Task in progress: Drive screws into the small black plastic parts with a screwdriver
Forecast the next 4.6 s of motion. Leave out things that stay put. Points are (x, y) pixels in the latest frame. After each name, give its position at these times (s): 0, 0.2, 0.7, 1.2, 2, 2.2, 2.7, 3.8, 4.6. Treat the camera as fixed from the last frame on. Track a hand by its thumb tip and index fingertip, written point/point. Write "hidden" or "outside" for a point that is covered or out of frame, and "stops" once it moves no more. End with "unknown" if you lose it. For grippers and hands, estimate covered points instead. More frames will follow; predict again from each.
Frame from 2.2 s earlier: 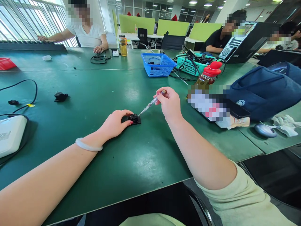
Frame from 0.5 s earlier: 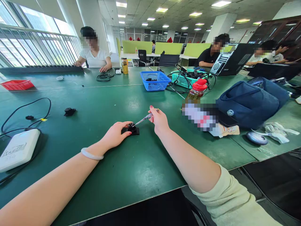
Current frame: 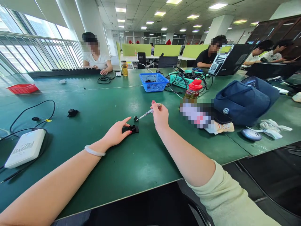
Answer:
clear-handled screwdriver: (149, 112) (141, 116) (137, 118) (136, 119) (136, 119) (135, 119) (135, 118) (131, 120) (137, 117)
left hand: (131, 130)/(131, 117) (133, 133)/(133, 119) (132, 133)/(133, 121) (132, 134)/(133, 122) (132, 134)/(134, 122) (132, 133)/(134, 123) (132, 133)/(132, 122) (133, 133)/(132, 128) (132, 133)/(133, 120)
right hand: (152, 100)/(151, 109) (141, 106)/(143, 114) (133, 117)/(134, 118) (135, 117)/(128, 111) (136, 119)/(130, 114) (134, 121)/(128, 117) (132, 120)/(132, 115) (129, 120)/(125, 117) (133, 116)/(136, 113)

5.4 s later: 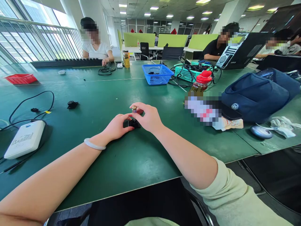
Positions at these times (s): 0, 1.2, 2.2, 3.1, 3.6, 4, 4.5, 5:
clear-handled screwdriver: (134, 113) (135, 112) (144, 107) (151, 104) (150, 105) (149, 107) stops
small black plastic part: (133, 124) (133, 122) (132, 122) hidden hidden hidden (70, 116) (70, 117)
left hand: (133, 128)/(133, 118) (133, 126)/(133, 115) (123, 124)/(122, 115) (123, 123)/(125, 123) unknown
right hand: (131, 113)/(129, 110) (134, 112)/(130, 110) (145, 104)/(145, 103) (156, 96)/(156, 96) (153, 98)/(153, 98) (151, 99)/(151, 99) stops

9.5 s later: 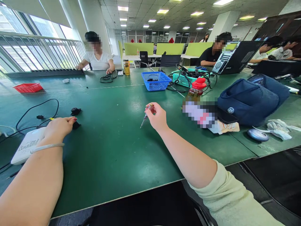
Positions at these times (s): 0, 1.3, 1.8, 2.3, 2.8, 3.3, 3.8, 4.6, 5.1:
clear-handled screwdriver: (146, 116) (146, 116) (145, 117) (145, 116) (146, 116) (146, 116) (146, 117) (139, 117) (143, 112)
small black plastic part: (76, 125) (76, 125) (76, 125) (76, 125) (76, 122) (75, 121) (77, 122) (129, 126) (138, 127)
left hand: (75, 118)/(72, 119) (68, 129)/(56, 128) (71, 118)/(67, 119) (74, 119)/(75, 111) (80, 122)/(80, 120) (80, 122)/(76, 109) (82, 122)/(73, 109) (125, 128)/(133, 117) (137, 131)/(141, 121)
right hand: (146, 109)/(146, 108) (145, 109)/(146, 108) (146, 109)/(146, 109) (146, 109)/(145, 109) (145, 109)/(146, 109) (145, 109)/(146, 109) (145, 110)/(145, 109) (140, 115)/(136, 104) (143, 110)/(140, 102)

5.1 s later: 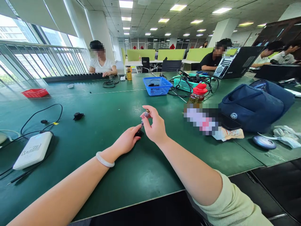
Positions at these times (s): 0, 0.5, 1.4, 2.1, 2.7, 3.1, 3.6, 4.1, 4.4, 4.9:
clear-handled screwdriver: (144, 118) (140, 121) stops
left hand: (138, 137)/(143, 126) (139, 139)/(142, 129) (139, 137)/(143, 135) (140, 138)/(143, 135) (139, 138)/(142, 134) (140, 137)/(142, 137) stops
right hand: (144, 116)/(142, 108) (140, 119)/(136, 114) (138, 118)/(139, 114) (143, 117)/(139, 115) (141, 117)/(138, 114) (141, 121)/(134, 115) (142, 120)/(135, 114) (146, 117)/(138, 111) (141, 121)/(133, 114) (142, 119)/(137, 112)

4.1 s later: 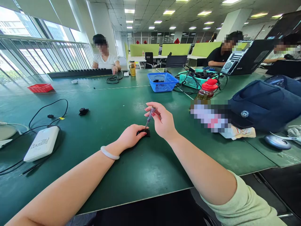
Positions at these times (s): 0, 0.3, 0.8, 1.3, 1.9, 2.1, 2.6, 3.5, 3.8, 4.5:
left hand: (145, 133)/(149, 131) (146, 133)/(148, 133) (146, 133)/(149, 132) (146, 134)/(149, 133) (145, 134)/(147, 130) (145, 133)/(146, 129) (143, 133)/(147, 126) (145, 134)/(145, 123) (145, 134)/(145, 125) (145, 134)/(144, 127)
right hand: (154, 113)/(145, 106) (148, 116)/(140, 109) (149, 114)/(144, 107) (147, 115)/(143, 107) (149, 114)/(143, 108) (149, 114)/(142, 108) (150, 113)/(146, 105) (149, 114)/(143, 108) (148, 115)/(141, 109) (141, 117)/(144, 113)

